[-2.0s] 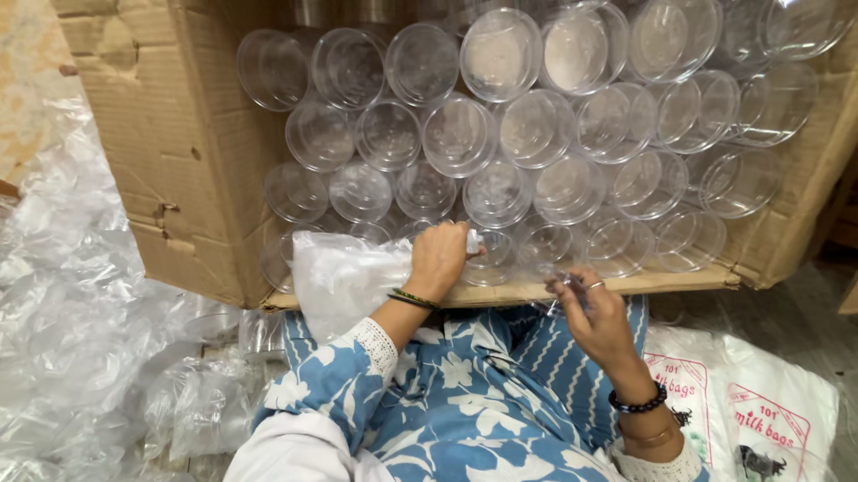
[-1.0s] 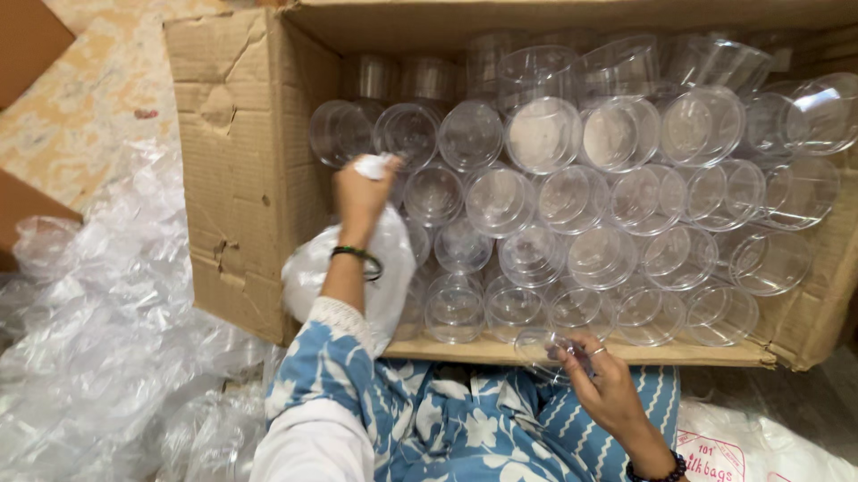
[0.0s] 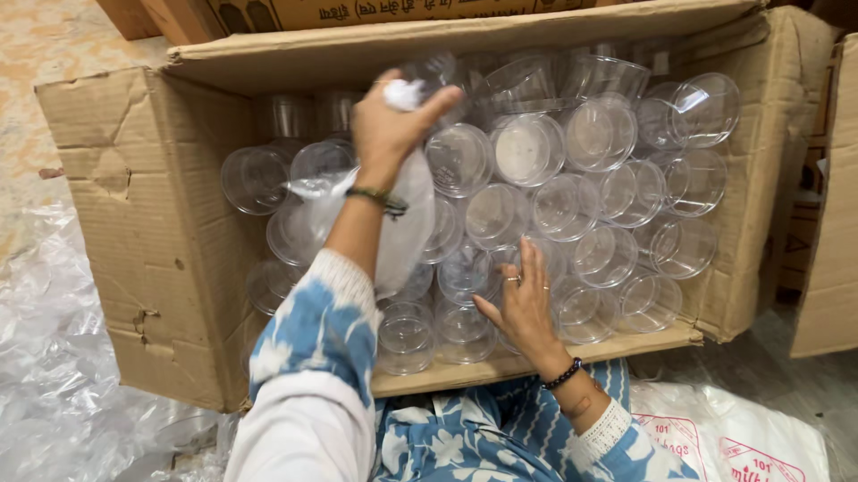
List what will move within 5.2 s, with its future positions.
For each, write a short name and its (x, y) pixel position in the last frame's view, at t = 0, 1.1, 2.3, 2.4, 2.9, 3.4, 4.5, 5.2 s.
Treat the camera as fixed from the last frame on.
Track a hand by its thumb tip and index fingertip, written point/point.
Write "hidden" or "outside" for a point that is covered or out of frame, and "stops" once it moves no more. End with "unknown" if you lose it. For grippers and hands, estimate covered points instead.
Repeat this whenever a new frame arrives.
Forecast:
bunch of clear plastic bags: (382, 214) (393, 466) outside outside outside outside outside (293, 476)
clear plastic container: (429, 83) (414, 372) (409, 409) (409, 406) (411, 415) (400, 424) (356, 431) (360, 433)
left hand: (451, 92)/(412, 87) (405, 395)/(391, 305) (412, 439)/(389, 351) (408, 429)/(388, 350) (398, 473)/(375, 367) (415, 475)/(375, 381) (378, 475)/(335, 404) outside/(345, 418)
right hand: (474, 294)/(503, 260) (452, 437)/(447, 325) (453, 475)/(432, 371) (447, 476)/(428, 359) (442, 460)/(420, 361) (434, 465)/(410, 361) (361, 458)/(349, 392) (373, 481)/(357, 393)

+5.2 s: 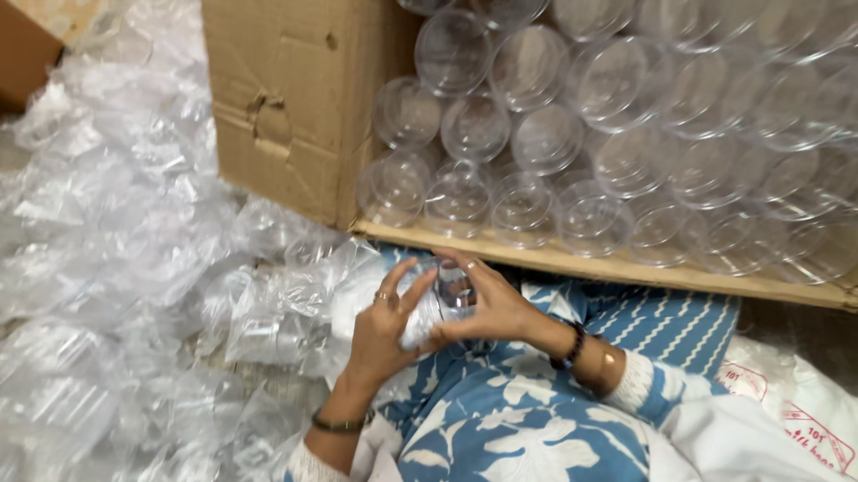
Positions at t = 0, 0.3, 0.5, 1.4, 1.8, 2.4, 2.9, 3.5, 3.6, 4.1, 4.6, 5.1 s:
bunch of clear plastic bags: (373, 305) (423, 312) (443, 293) (486, 291) (480, 292) (486, 301) (406, 331) (440, 271) (436, 282) (263, 342) (373, 304) (425, 297)
clear plastic container: (445, 288) (484, 132) (478, 128) (496, 145) (496, 145) (496, 145) (496, 145) (493, 161) (470, 193) (279, 323) hidden hidden
clear plastic bag: hidden hidden hidden hidden hidden hidden (478, 314) (401, 238) (382, 271) (249, 355) hidden hidden
clear plastic bag: hidden hidden hidden hidden hidden hidden hidden hidden hidden hidden (294, 352) (318, 345)
left hand: (445, 335)/(433, 270) (409, 223)/(424, 217) (419, 200)/(441, 195) (523, 237)/(499, 241) (517, 238)/(494, 253) (518, 258)/(508, 248) (401, 241)/(417, 238) (456, 170)/(465, 167) (450, 196)/(460, 197) (227, 295)/(225, 304) (353, 260)/(361, 230) (417, 243)/(424, 208)
right hand: (443, 333)/(439, 253) (488, 190)/(488, 108) (487, 183)/(489, 104) (551, 238)/(545, 231) (557, 246)/(552, 241) (553, 244)/(540, 248) (568, 251)/(563, 237) (538, 139)/(533, 149) (525, 167)/(520, 170) (445, 278)/(446, 277) (446, 245)/(437, 224) (469, 274)/(465, 256)

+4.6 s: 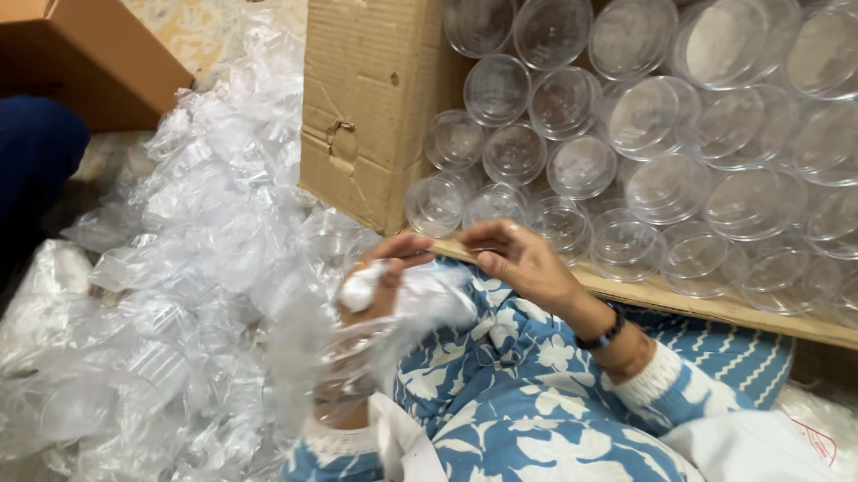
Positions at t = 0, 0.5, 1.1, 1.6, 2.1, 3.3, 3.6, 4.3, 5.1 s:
bunch of clear plastic bags: (409, 308) (456, 305) (489, 314) (482, 310) (442, 363) (447, 310) (452, 322) (429, 369) (276, 332)
clear plastic container: (496, 214) (496, 214) (496, 214) (496, 214) (496, 214) (491, 222) (485, 242) (452, 316) hidden
clear plastic bag: (335, 341) (356, 336) (395, 316) (416, 323) (490, 326) (479, 249) (473, 267) (446, 341) hidden
left hand: (395, 265)/(405, 241) (453, 253)/(463, 225) (505, 273)/(518, 253) (499, 284)/(514, 269) (483, 328)/(500, 325) (455, 217)/(453, 228) (440, 249)/(439, 258) (437, 300)/(442, 296) (261, 283)/(258, 283)
right hand: (480, 259)/(474, 240) (500, 289)/(498, 272) (534, 265)/(531, 257) (552, 256)/(546, 259) (562, 273)/(557, 288) (512, 223)/(519, 241) (520, 232)/(517, 244) (506, 290)/(508, 304) (456, 242)/(475, 186)

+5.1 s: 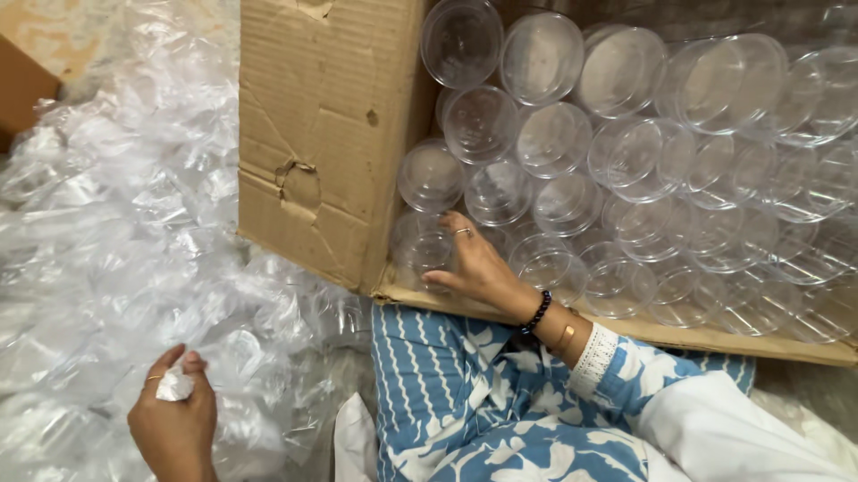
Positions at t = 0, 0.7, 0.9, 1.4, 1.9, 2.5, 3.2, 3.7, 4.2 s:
bunch of clear plastic bags: (221, 408) (438, 323) (437, 337) (465, 362) (380, 407) (397, 378) (251, 419) (353, 368) (476, 366)
clear plastic container: (425, 245) (449, 251) (457, 253) (475, 258) (475, 258) (449, 287) (302, 381) hidden hidden
clear plastic bag: hidden hidden hidden hidden (435, 372) (388, 276) (281, 398) hidden hidden
left hand: (195, 353)/(189, 350) (403, 245)/(399, 213) (442, 270)/(432, 252) (464, 277)/(453, 300) (378, 336)/(385, 336) (388, 299)/(393, 305) (212, 337)/(223, 335) (346, 302)/(357, 284) (504, 307)/(496, 290)
right hand: (428, 277)/(444, 216) (445, 293)/(443, 251) (477, 265)/(469, 254) (506, 286)/(499, 285) (517, 333)/(501, 308) (487, 279)/(475, 281) (392, 341)/(390, 328) (491, 295)/(482, 287) (548, 286)/(537, 287)

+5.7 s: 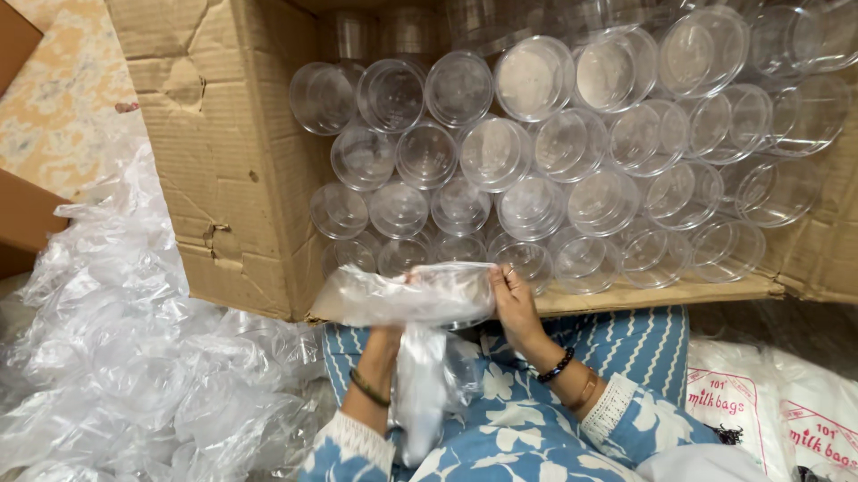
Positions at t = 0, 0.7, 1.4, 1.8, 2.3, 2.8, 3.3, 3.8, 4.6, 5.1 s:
bunch of clear plastic bags: (426, 382) (236, 441) (369, 334) (424, 309) (440, 331) (451, 336) (453, 342) (434, 361) (437, 394) (427, 389)
clear plastic container: (456, 288) (271, 415) hidden hidden hidden hidden hidden hidden hidden hidden
clear plastic container: (496, 154) (496, 154) (457, 254) (457, 259) (457, 265) (457, 265) (457, 265) (458, 263) (417, 317) (396, 315)
clear plastic bag: (402, 295) (264, 428) hidden hidden hidden hidden hidden hidden hidden hidden
clear plastic bag: hidden hidden hidden hidden hidden hidden hidden (450, 311) (347, 371) (363, 330)
left hand: (426, 274)/(435, 272) (184, 404)/(195, 408) (319, 298)/(345, 279) (379, 295)/(386, 251) (461, 306)/(451, 318) (475, 314)/(466, 315) (478, 315)/(478, 327) (418, 257)/(422, 259) (390, 321)/(400, 324) (372, 302)/(380, 302)
right hand: (492, 267)/(489, 284) (425, 287)/(422, 264) (453, 292)/(431, 236) (449, 318)/(439, 287) (484, 309)/(478, 291) (501, 304)/(495, 303) (507, 301)/(503, 310) (498, 269)/(501, 252) (479, 282)/(456, 294) (437, 293)/(444, 294)

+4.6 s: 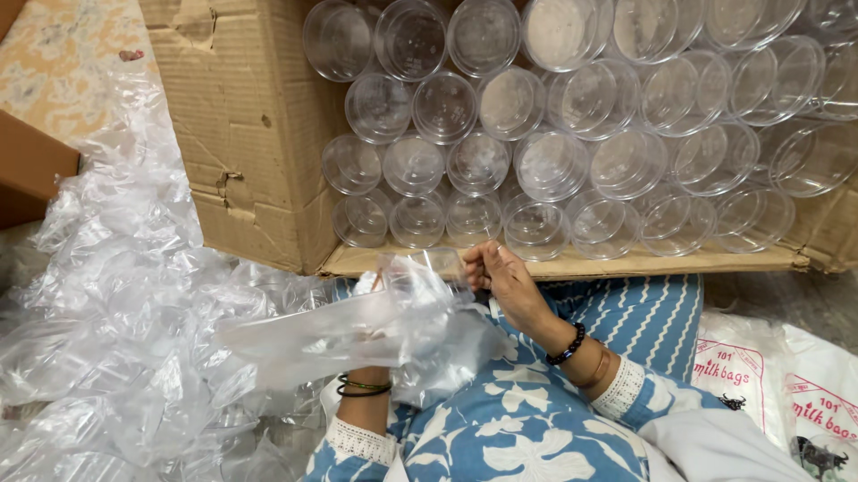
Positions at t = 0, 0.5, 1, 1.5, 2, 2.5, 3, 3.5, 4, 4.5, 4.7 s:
bunch of clear plastic bags: (442, 355) (433, 349) (432, 362) (249, 345) (263, 320) (422, 336) (412, 315) (464, 327) (481, 336) (479, 348) (479, 349)
clear plastic container: (426, 278) (405, 276) (375, 318) hidden hidden hidden hidden hidden hidden hidden hidden
clear plastic container: (566, 29) (566, 29) (566, 29) (582, 23) (470, 201) (469, 226) stops
clear plastic bag: (355, 328) (371, 290) (376, 352) hidden hidden hidden hidden hidden hidden hidden hidden
clear plastic bag: hidden hidden hidden hidden hidden hidden (456, 262) (487, 303) (500, 315) (495, 327) (495, 328)
left hand: (398, 282)/(409, 285) (381, 263)/(389, 264) (367, 298)/(371, 294) (221, 301)/(216, 299) (254, 313)/(236, 318) (408, 305)/(395, 288) (429, 264)/(413, 275) (484, 266)/(475, 262) (497, 274)/(477, 281) (495, 286)/(483, 277) (499, 284)/(483, 288)
right hand: (491, 246)/(467, 258) (447, 257)/(453, 259) (425, 269)/(427, 276) (558, 79)/outside (471, 242)/(450, 175) (437, 271)/(428, 264) (499, 246)/(496, 248) (520, 264)/(515, 257) (523, 266)/(519, 259) (517, 275)/(513, 280) (519, 274)/(517, 281)

